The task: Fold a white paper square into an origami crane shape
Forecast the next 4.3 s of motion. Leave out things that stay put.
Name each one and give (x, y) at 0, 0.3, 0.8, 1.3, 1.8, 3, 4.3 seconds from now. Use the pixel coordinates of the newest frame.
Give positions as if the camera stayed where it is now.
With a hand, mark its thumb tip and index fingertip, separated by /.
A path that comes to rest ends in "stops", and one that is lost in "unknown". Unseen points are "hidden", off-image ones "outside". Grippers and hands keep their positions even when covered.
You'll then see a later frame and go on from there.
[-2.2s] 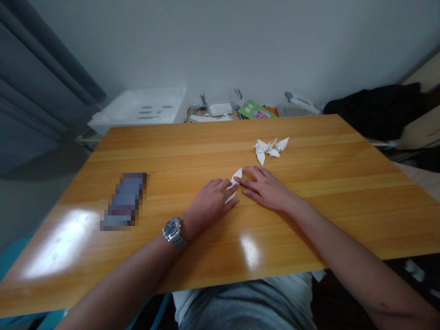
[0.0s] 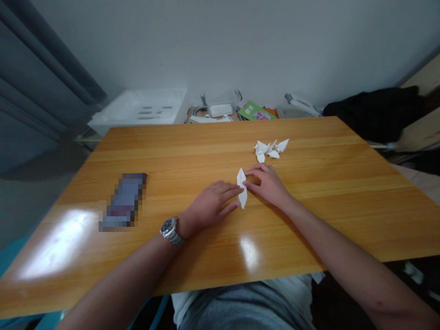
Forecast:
partly folded white origami paper: (242, 188) (238, 193) (234, 196) (234, 196) (234, 197) (237, 201) (234, 194)
left hand: (238, 205)/(245, 192) (230, 187)/(229, 182) (231, 191)/(230, 180) (231, 187)/(227, 171) (232, 183)/(229, 184) (232, 183)/(231, 185) (231, 182)/(227, 187)
right hand: (244, 182)/(243, 175) (240, 186)/(239, 179) (235, 191)/(233, 181) (235, 191)/(231, 179) (233, 195)/(234, 194) (235, 192)/(237, 197) (231, 198)/(234, 204)

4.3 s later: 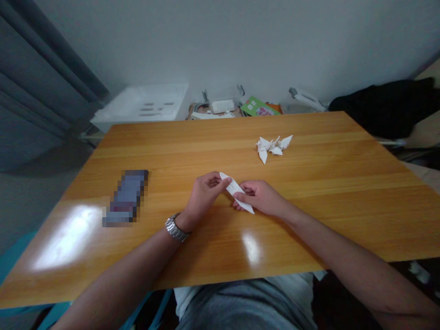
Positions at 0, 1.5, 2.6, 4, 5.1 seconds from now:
left hand: (232, 179)/(229, 184) (224, 178)/(225, 169) (232, 196)/(243, 185) (234, 198)/(239, 186) (235, 189)/(235, 187)
right hand: (233, 196)/(235, 201) (236, 187)/(240, 197) (246, 185)/(238, 179) (243, 191)/(239, 190) (240, 187)/(238, 188)

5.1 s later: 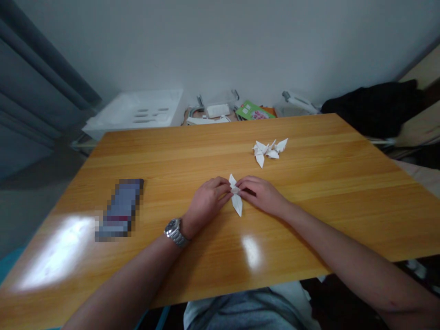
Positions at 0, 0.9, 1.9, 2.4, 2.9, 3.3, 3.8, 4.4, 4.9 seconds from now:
partly folded white origami paper: (236, 194) (235, 195) (233, 193) (228, 186) (229, 185) (229, 186) (233, 183) stops
left hand: (233, 194)/(234, 192) (231, 191)/(231, 192) (230, 189)/(232, 186) (229, 189)/(229, 182) (228, 190)/(231, 183) (230, 193)/(232, 186) (231, 200)/(237, 188) (229, 200)/(239, 187) (229, 201)/(236, 189)
right hand: (239, 193)/(236, 194) (238, 189)/(238, 193) (238, 191)/(235, 188) (238, 195)/(231, 189) (238, 195)/(232, 189) (240, 194)/(235, 186) (241, 196)/(236, 183) (237, 198)/(232, 179) (241, 192)/(238, 174)

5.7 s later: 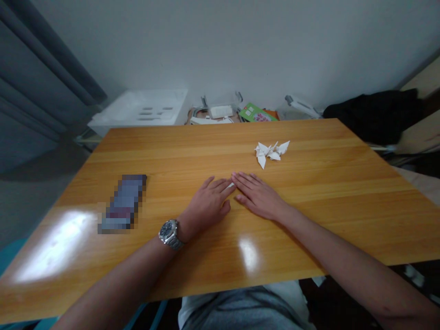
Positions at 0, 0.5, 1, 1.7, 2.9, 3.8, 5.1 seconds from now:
partly folded white origami paper: (232, 184) (234, 185) (236, 183) (236, 185) (236, 194) stops
right hand: (237, 197)/(231, 178) (236, 199)/(232, 179) (240, 194)/(238, 174) (245, 189)/(237, 186) (242, 189)/(238, 189) (241, 193)/(234, 190) (239, 194)/(234, 193)

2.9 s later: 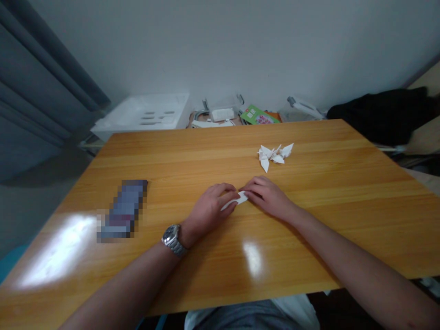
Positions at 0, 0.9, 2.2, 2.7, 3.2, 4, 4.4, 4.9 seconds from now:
partly folded white origami paper: (239, 199) (234, 198) (236, 197) (237, 198) (235, 196) (235, 190) (234, 189) (234, 187)
left hand: (236, 203)/(240, 198) (232, 199)/(235, 196) (232, 201)/(236, 194) (233, 201)/(235, 198) (232, 200)/(235, 198) (232, 196)/(235, 193) (232, 197)/(230, 192) (229, 192)/(232, 187)

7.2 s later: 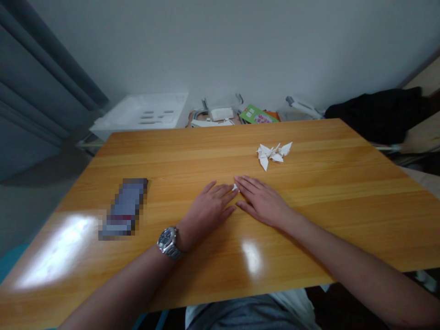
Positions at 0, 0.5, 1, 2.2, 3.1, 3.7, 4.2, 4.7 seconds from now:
left hand: (234, 207)/(239, 192) (232, 205)/(238, 193) (233, 203)/(238, 194) (231, 196)/(233, 191) (233, 194)/(235, 192) (234, 194)/(235, 193) (233, 193)/(231, 196) (231, 194)/(230, 194)
right hand: (238, 203)/(233, 183) (243, 201)/(238, 181) (245, 198)/(239, 180) (243, 196)/(240, 196) (241, 193)/(237, 188) (241, 192)/(240, 193) stops

